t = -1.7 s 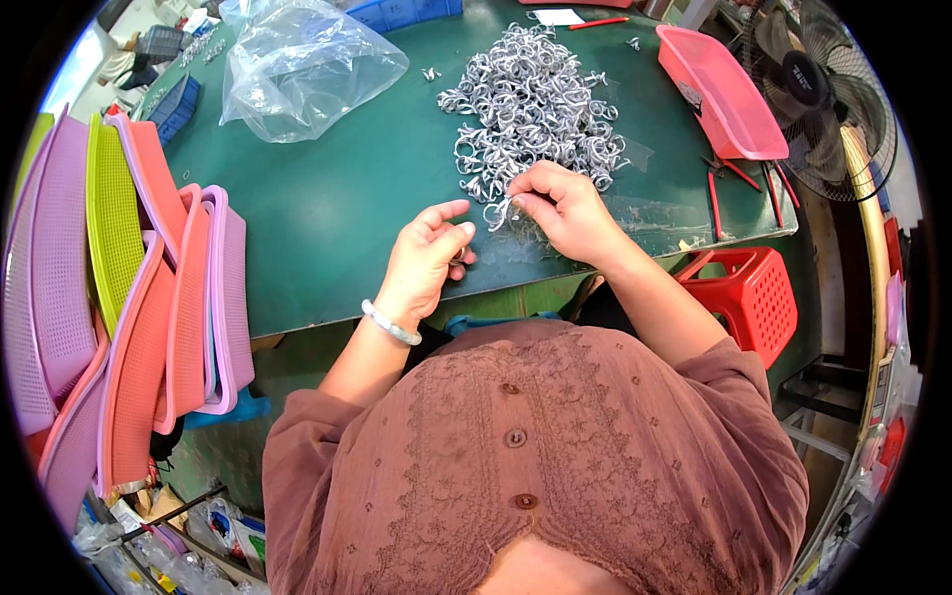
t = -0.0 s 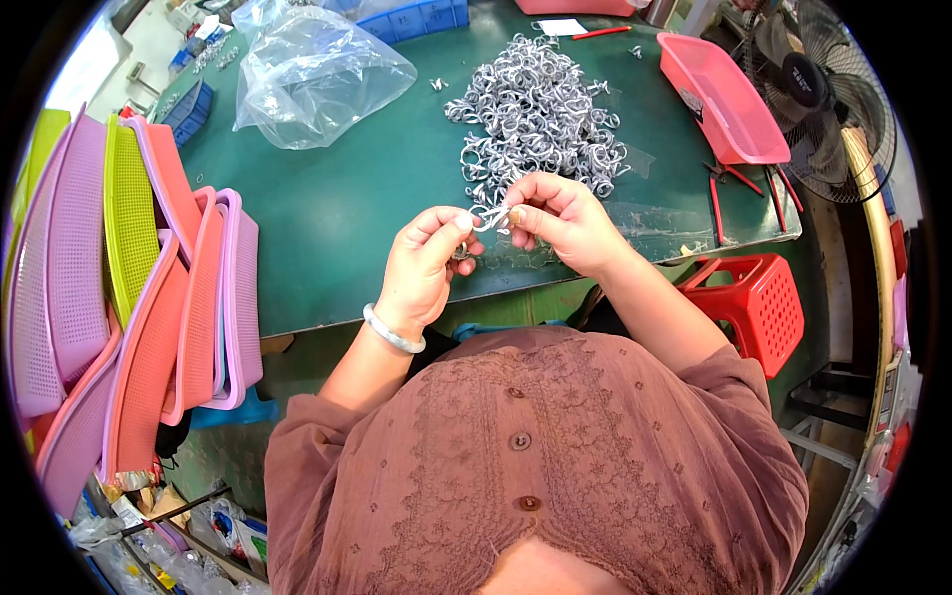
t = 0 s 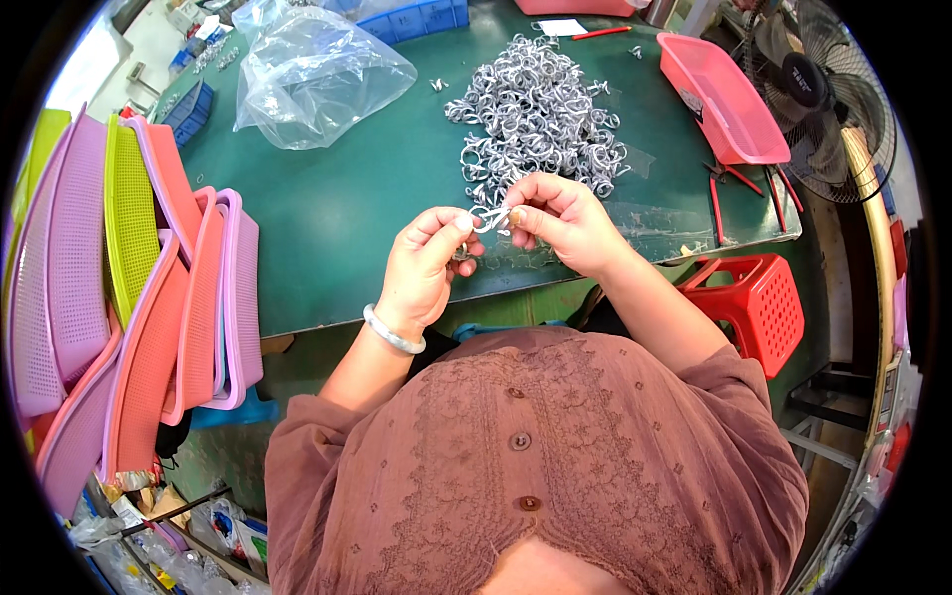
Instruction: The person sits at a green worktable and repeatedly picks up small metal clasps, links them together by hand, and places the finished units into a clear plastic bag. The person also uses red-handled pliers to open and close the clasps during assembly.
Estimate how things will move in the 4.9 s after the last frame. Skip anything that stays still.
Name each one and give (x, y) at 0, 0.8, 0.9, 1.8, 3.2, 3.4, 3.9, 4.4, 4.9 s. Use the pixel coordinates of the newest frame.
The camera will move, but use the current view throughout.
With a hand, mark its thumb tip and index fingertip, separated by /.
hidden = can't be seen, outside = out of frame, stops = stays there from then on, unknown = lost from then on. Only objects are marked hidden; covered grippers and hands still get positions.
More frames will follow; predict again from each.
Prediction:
clear plastic bag: (318, 80) (318, 80) (318, 80) (257, 54) (284, 74) (285, 71) (290, 99) (346, 74) (320, 91)
silver metal clasp: (492, 219) (400, 219) (375, 187) hidden hidden hidden hidden hidden hidden
left hand: (462, 219)/(472, 224) (391, 190)/(403, 187) (365, 158)/(376, 155) (247, 61)/(231, 69) (263, 115)/(213, 68) (231, 60)/(195, 48) (262, 69)/(250, 46) (348, 150)/(324, 64) (231, 166)/(179, 138)
right hand: (515, 214)/(508, 211) (448, 130)/(426, 117) (433, 95)/(411, 86) outside (367, 39)/(327, 5) outside (306, 24)/(290, 8) (525, 101)/(503, 70) (409, 103)/(408, 75)

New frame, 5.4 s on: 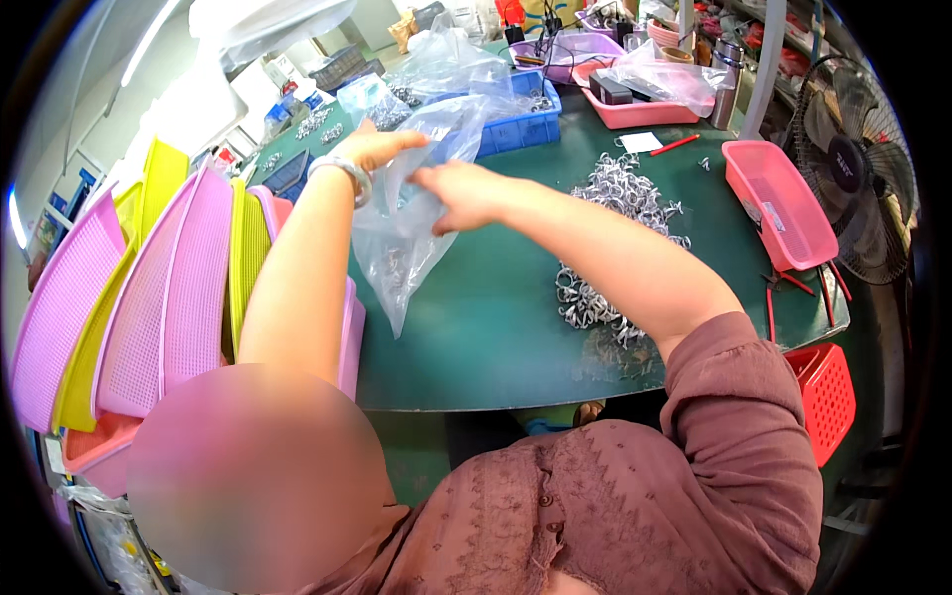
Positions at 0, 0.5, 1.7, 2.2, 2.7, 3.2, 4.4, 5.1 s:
clear plastic bag: (411, 216) (442, 213) (455, 236) (444, 216) (459, 245) (427, 202) (457, 218) (405, 218)
left hand: (423, 142)/(368, 125) (370, 193)/(376, 185) (412, 223)/(385, 190) (458, 279)/(455, 272) (472, 330)/(484, 321) (447, 259)/(450, 246) (424, 221)/(428, 183) (404, 248)/(348, 188)
right hand: (442, 230)/(410, 180) (510, 207)/(497, 181) (457, 158)/(461, 177) (468, 151)/(478, 120) (447, 181)/(427, 164) (499, 223)/(436, 228) (472, 273)/(461, 265) (474, 248)/(477, 243)

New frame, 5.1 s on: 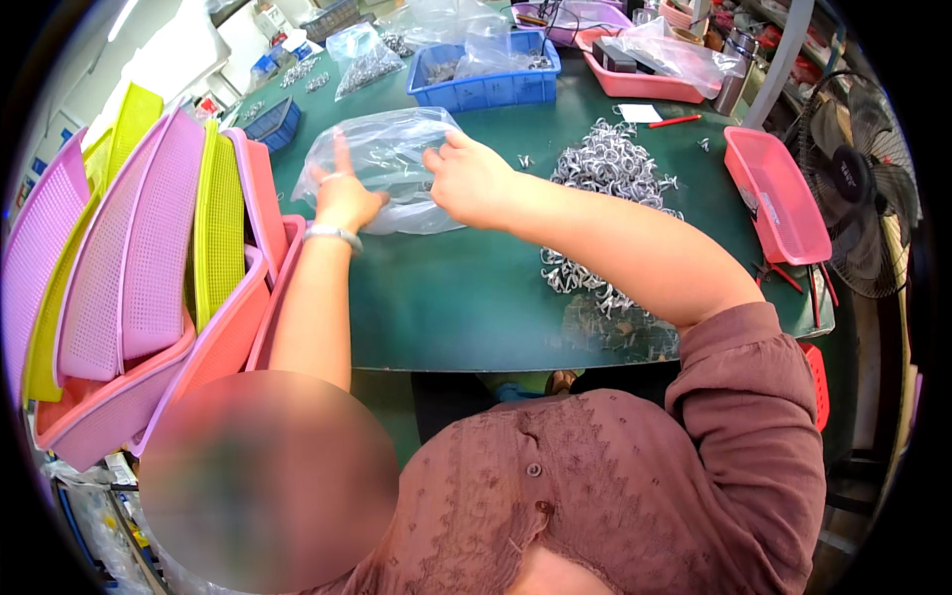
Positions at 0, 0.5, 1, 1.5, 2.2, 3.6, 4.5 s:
clear plastic bag: (387, 167) (374, 148) (398, 174) (380, 165) (393, 189) stops
handful of silver metal clasps: hidden hidden hidden hidden hidden (330, 472) (492, 304)
left hand: (384, 198)/(330, 132) (395, 143)/(339, 106) (402, 189)/(399, 171) (447, 200)/(430, 199) (346, 440)/(361, 422) (334, 446)/(343, 430) (479, 281)/(477, 270)
right hand: (458, 202)/(462, 196) (448, 226)/(438, 220) (642, 234)/(623, 214) (443, 152)/(430, 145) (389, 255)/(369, 237) (351, 466)/(330, 444) (544, 309)/(531, 286)

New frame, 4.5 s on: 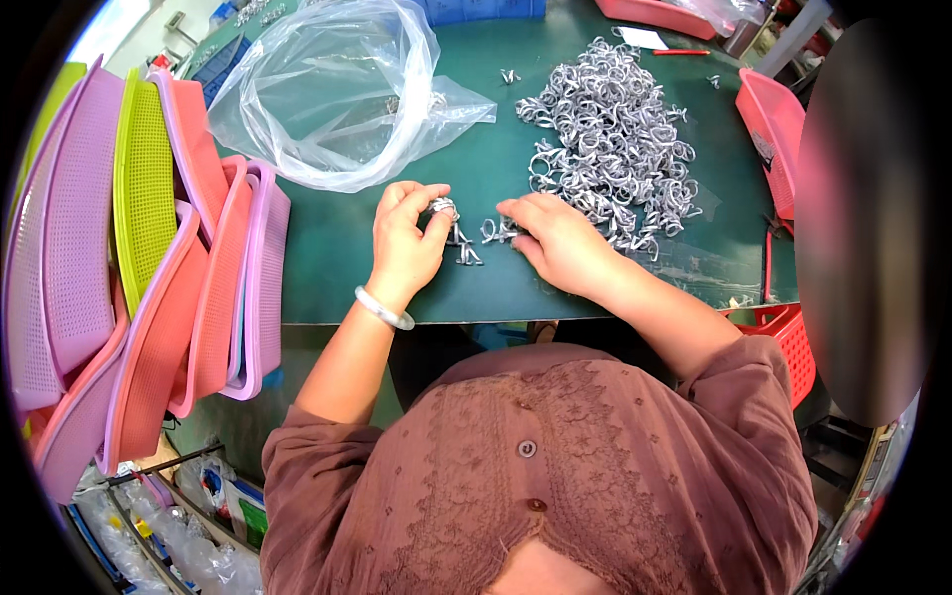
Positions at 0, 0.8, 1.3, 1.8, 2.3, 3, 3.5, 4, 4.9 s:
silver metal clasp: (442, 207) (402, 207) (395, 217) (389, 225) (405, 220) (449, 225) (451, 223) (499, 222) (499, 227)
silver metal clasp: hidden hidden hidden (440, 218) (476, 205) (462, 232) (487, 228) (513, 224) (511, 226)
left hand: (443, 205)/(440, 192) (389, 203)/(406, 203) (380, 223)/(396, 216) (371, 232)/(394, 222) (395, 235)/(406, 222) (441, 245)/(444, 227) (440, 238)/(448, 227) (485, 222)/(510, 229) (490, 239)/(503, 229)
right hand: (522, 236)/(506, 210) (496, 225)/(486, 208) (446, 248)/(439, 231) (450, 221)/(450, 215) (483, 205)/(493, 204) (465, 235)/(459, 233) (471, 246)/(466, 238) (532, 230)/(520, 213) (525, 235)/(521, 219)

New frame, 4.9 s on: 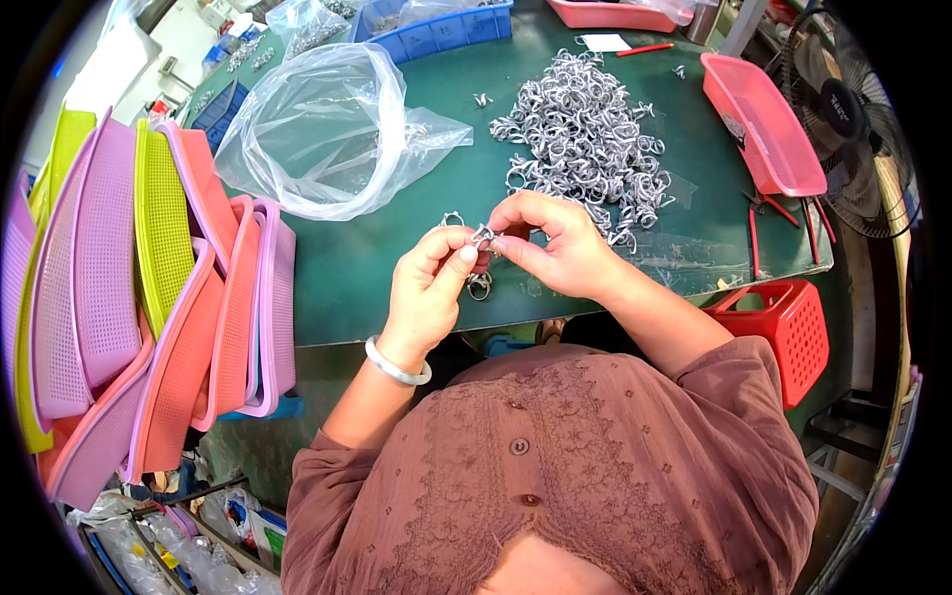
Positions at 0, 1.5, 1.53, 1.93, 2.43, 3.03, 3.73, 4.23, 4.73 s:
silver metal clasp: (479, 238) (491, 236) (492, 235) (499, 234) (427, 254) (423, 282) (455, 272) (448, 271) (446, 270)
silver metal clasp: (489, 237) (503, 237) (504, 238) (513, 243) hidden hidden hidden hidden hidden
left hand: (471, 250)/(484, 240) (476, 241)/(494, 247) (478, 240)/(494, 247) (486, 240)/(500, 245) (419, 257)/(430, 259) (433, 285)/(437, 285) (487, 299)/(470, 281) (490, 303)/(460, 280) (489, 304)/(459, 279)
right hand: (503, 243)/(497, 229) (516, 245)/(507, 227) (517, 244)/(510, 227) (517, 237)/(510, 230) (530, 271)/(525, 262) (494, 283)/(493, 271) (505, 281)/(497, 274) (501, 297)/(492, 257) (500, 298)/(492, 268)

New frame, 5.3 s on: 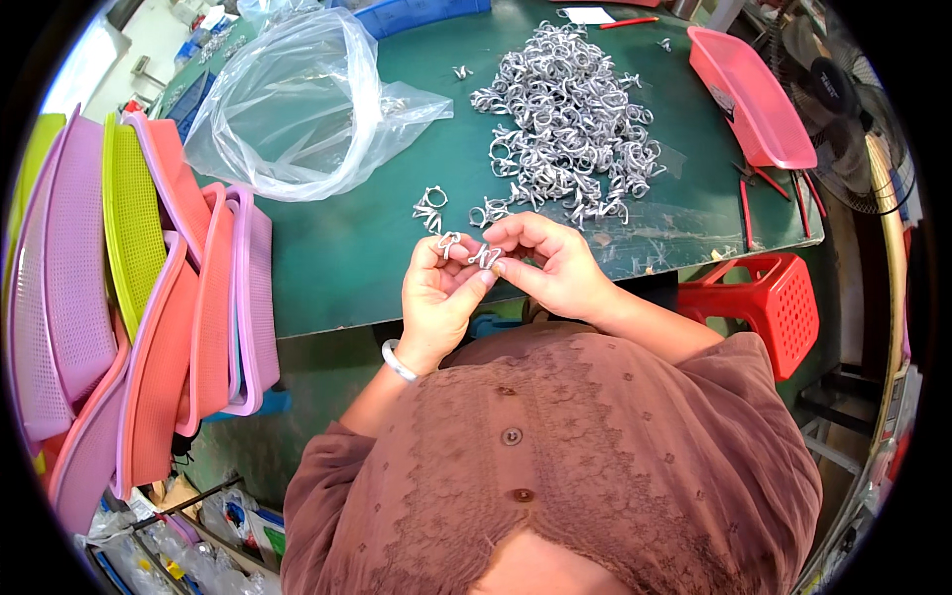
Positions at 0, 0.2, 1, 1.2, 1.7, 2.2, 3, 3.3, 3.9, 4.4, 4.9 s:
red-handled pliers: (751, 181) (751, 181) (751, 181) (751, 181) (751, 181) (751, 181) (751, 202) (742, 233) (542, 283) stops
silver metal clasp: (448, 244) (448, 246) (456, 248) (457, 253) (455, 264) (442, 263) (440, 254) (457, 259) (455, 260) (460, 257) (468, 263)
left hand: (487, 277)/(462, 256) (487, 278)/(464, 255) (449, 262)/(470, 248) (452, 264)/(469, 253) (456, 271)/(469, 263) (440, 273)/(452, 264) (441, 270)/(440, 261) (455, 275)/(451, 262) (448, 273)/(450, 264) (459, 272)/(455, 265) (461, 269)/(462, 271)
right hand: (500, 264)/(489, 240) (497, 267)/(486, 243) (498, 262)/(488, 245) (496, 267)/(488, 248) (499, 273)/(490, 247) (700, 207)/(715, 188) (752, 212)/(760, 187) (734, 259)/(737, 219) (567, 317)/(538, 260) stops

